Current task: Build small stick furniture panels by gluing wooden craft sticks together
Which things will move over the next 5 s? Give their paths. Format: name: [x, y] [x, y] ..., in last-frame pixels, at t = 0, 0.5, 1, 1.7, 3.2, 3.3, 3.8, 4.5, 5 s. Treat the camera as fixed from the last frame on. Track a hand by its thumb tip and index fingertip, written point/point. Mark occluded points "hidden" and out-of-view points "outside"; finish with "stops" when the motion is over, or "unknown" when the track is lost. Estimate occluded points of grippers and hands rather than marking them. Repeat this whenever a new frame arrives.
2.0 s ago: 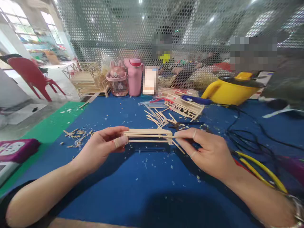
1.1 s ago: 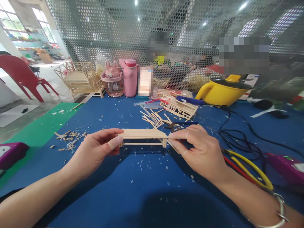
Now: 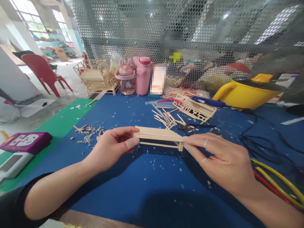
thin wooden stick: [158, 137] [154, 146] [159, 151] [170, 128] [187, 131] [184, 132] [185, 130] [190, 110] [190, 126]
left hand: [141, 138]/[140, 132] [137, 148]/[137, 143] [139, 150]/[133, 130] [148, 152]/[151, 148] [181, 153]/[171, 125] [161, 129]/[159, 112] [140, 118]/[137, 116] [183, 161]/[169, 127] [139, 122]/[138, 118]
right hand: [188, 144]/[183, 142] [181, 149]/[175, 150] [182, 156]/[178, 153] [183, 145]/[182, 140] [187, 141]/[189, 139] [184, 145]/[189, 144] [190, 137]/[189, 142] [190, 129]/[192, 137] [192, 144]/[191, 133]

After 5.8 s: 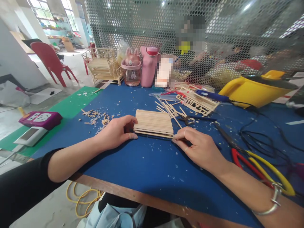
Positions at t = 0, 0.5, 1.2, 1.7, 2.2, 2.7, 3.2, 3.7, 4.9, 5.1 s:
wooden stick panel: [153, 123] [154, 123] [155, 120] [154, 118] stops
thin wooden stick: [154, 135] [155, 134] [157, 128] [157, 124] [158, 124] [157, 126] [167, 127] [159, 127] [156, 123] [156, 122]
left hand: [139, 135]/[138, 125] [138, 134]/[138, 125] [140, 127]/[140, 121] [141, 125]/[139, 120] [141, 125]/[140, 121] [141, 126]/[139, 120] [141, 124]/[138, 119] stops
right hand: [176, 138]/[175, 141] [177, 138]/[176, 141] [178, 130]/[177, 130] [180, 124]/[178, 125] [179, 125]/[177, 127] [179, 126]/[179, 129] [199, 119]/[197, 125] [174, 138]/[174, 129] [180, 126]/[176, 124] [181, 125]/[176, 123]

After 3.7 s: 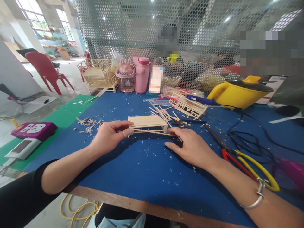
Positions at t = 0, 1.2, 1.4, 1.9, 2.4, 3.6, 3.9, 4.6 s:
thin wooden stick: [153, 132] [149, 129] [149, 128] [149, 129] [149, 136] [149, 135] [149, 135] [163, 137]
left hand: [134, 129]/[132, 124] [133, 130]/[133, 123] [133, 130]/[133, 124] [134, 132]/[132, 126] [133, 138]/[131, 133] [133, 138]/[132, 133] [132, 138]/[132, 130] [164, 141]/[163, 150]
right hand: [167, 142]/[167, 133] [171, 130]/[168, 129] [172, 129]/[168, 128] [172, 129]/[170, 129] [169, 137]/[167, 138] [167, 137]/[167, 139] [167, 137]/[168, 139] [170, 141]/[167, 140]

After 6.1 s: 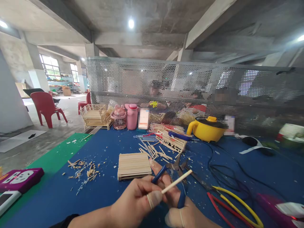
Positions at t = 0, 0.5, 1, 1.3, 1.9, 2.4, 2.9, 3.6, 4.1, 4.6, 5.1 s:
thin wooden stick: [175, 183] [147, 146] [154, 159] [154, 162] [139, 154] [143, 181] [127, 183] [130, 176] [130, 171] [137, 162] [136, 164]
blue-handled cutting pliers: [175, 175] [160, 170] [159, 177] [159, 180] [169, 165] [171, 167] [171, 167] [171, 167] [171, 167] [171, 167] hidden
left hand: [162, 190]/[165, 203] [142, 157]/[144, 164] [146, 168]/[145, 184] [145, 172]/[148, 176] [132, 162]/[140, 154] [140, 180]/[146, 161] [118, 168]/[121, 159] [120, 179]/[119, 162] [121, 173]/[122, 165] [126, 162]/[126, 157] [125, 165]/[126, 159]
right hand: [167, 222]/[146, 169] [173, 191]/[158, 163] [170, 195]/[154, 169] [166, 200]/[150, 185] [168, 171]/[174, 163] [149, 186]/[146, 181] [141, 179]/[141, 181] [144, 175]/[147, 182] [143, 172]/[144, 175] [151, 167]/[150, 164] [152, 165]/[150, 166]

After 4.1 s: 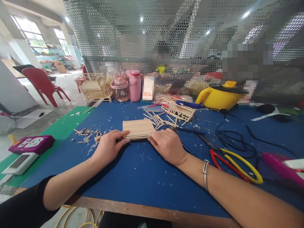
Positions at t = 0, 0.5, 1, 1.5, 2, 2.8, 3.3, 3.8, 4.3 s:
wooden stick panel: [139, 129] [146, 127] [143, 127] [143, 128] [142, 128] [143, 128] [145, 128] [144, 127] [141, 125]
thin wooden stick: [138, 137] [145, 128] [144, 129] [143, 129] [142, 129] [143, 129] [145, 129] [143, 130] [141, 127]
left hand: [129, 138]/[129, 132] [133, 128]/[133, 124] [133, 130]/[132, 126] [133, 131]/[132, 126] [132, 132]/[132, 125] [132, 127]/[132, 127] [132, 128]/[131, 126] [132, 128]/[132, 126] [128, 123]/[129, 123]
right hand: [151, 137]/[152, 140] [160, 131]/[159, 129] [162, 130]/[159, 131] [161, 129]/[158, 131] [158, 129]/[156, 130] [158, 129]/[156, 130] [159, 132]/[158, 128] [152, 132]/[150, 130] [170, 118]/[172, 124]

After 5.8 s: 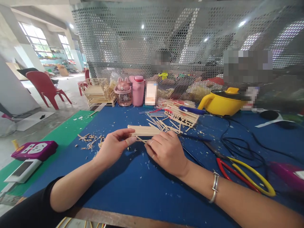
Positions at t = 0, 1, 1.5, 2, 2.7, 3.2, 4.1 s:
wooden stick panel: [145, 132] [142, 128] [142, 129] [142, 128] stops
thin wooden stick: [142, 140] [140, 133] [139, 131] [139, 132] [138, 132] [141, 131] [143, 131]
left hand: [138, 137]/[135, 131] [134, 132]/[131, 127] stops
right hand: [147, 144]/[151, 148] [150, 130]/[148, 129] [149, 131]/[145, 130] [150, 131]/[146, 130] [149, 131]/[145, 131] [149, 129]/[147, 125] [156, 129]/[153, 130]

